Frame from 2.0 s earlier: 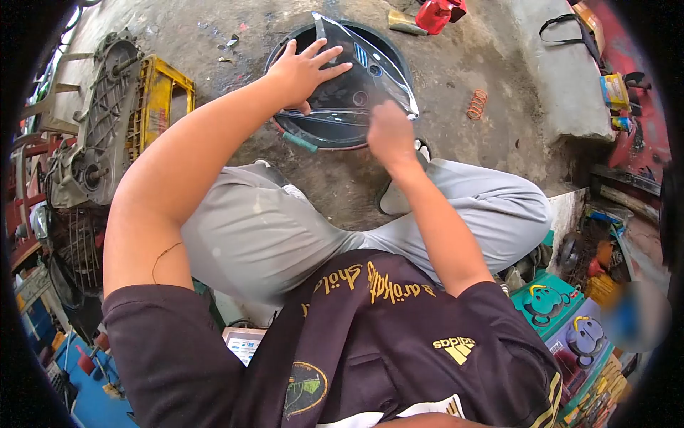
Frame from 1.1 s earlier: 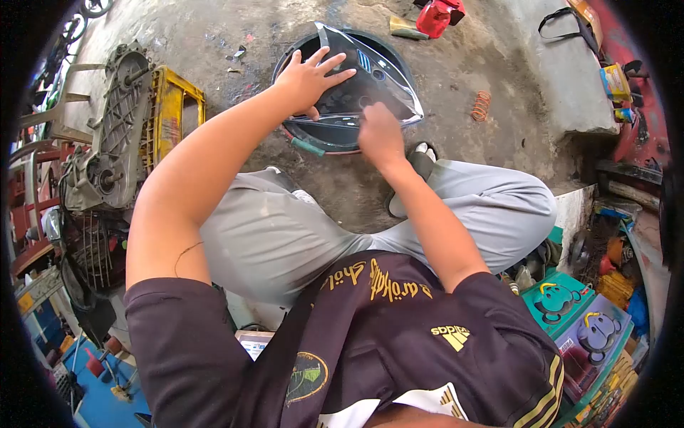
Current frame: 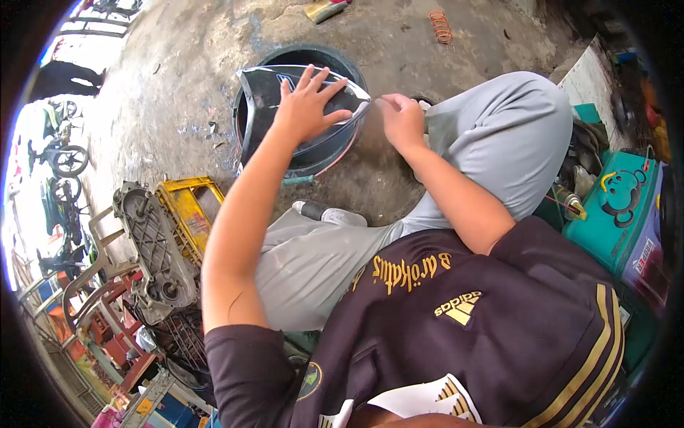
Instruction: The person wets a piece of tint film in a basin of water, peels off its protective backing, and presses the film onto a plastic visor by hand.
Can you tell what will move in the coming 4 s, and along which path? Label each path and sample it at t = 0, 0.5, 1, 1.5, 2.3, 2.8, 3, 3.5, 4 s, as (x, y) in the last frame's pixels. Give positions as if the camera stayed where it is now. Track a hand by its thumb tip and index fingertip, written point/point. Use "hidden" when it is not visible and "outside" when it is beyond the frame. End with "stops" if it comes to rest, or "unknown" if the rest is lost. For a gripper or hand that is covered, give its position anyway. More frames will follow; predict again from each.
left hand: (348, 117)/(344, 79) (358, 87)/(348, 80) (352, 87)/(343, 80) stops

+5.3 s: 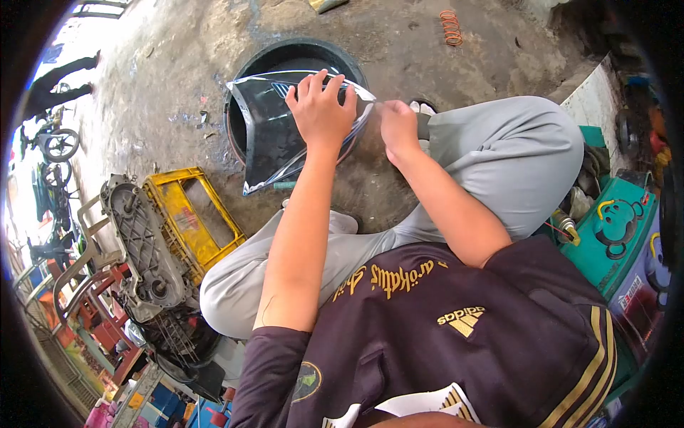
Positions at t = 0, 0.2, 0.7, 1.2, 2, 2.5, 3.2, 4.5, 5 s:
right hand: (377, 101)/(377, 105) (375, 107)/(374, 109) (376, 101)/(377, 104) (376, 102)/(377, 107) (373, 115)/(375, 117) (378, 100)/(381, 99) stops

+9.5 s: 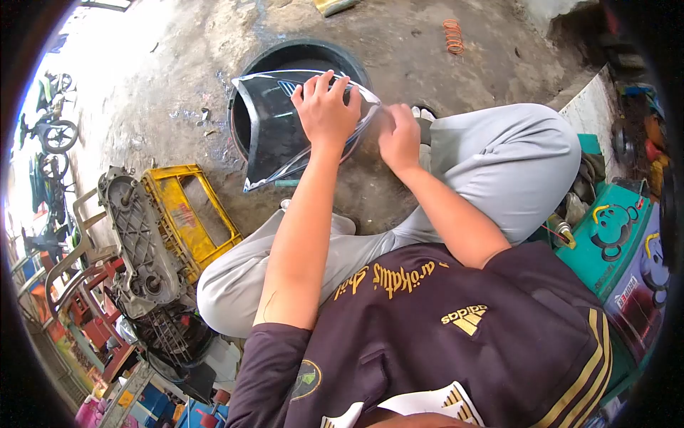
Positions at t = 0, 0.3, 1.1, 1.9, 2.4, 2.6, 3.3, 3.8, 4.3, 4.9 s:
right hand: (383, 117)/(384, 114) (384, 112)/(384, 109) (380, 113)/(381, 111) (378, 110)/(382, 111) (385, 106)/(387, 108) stops

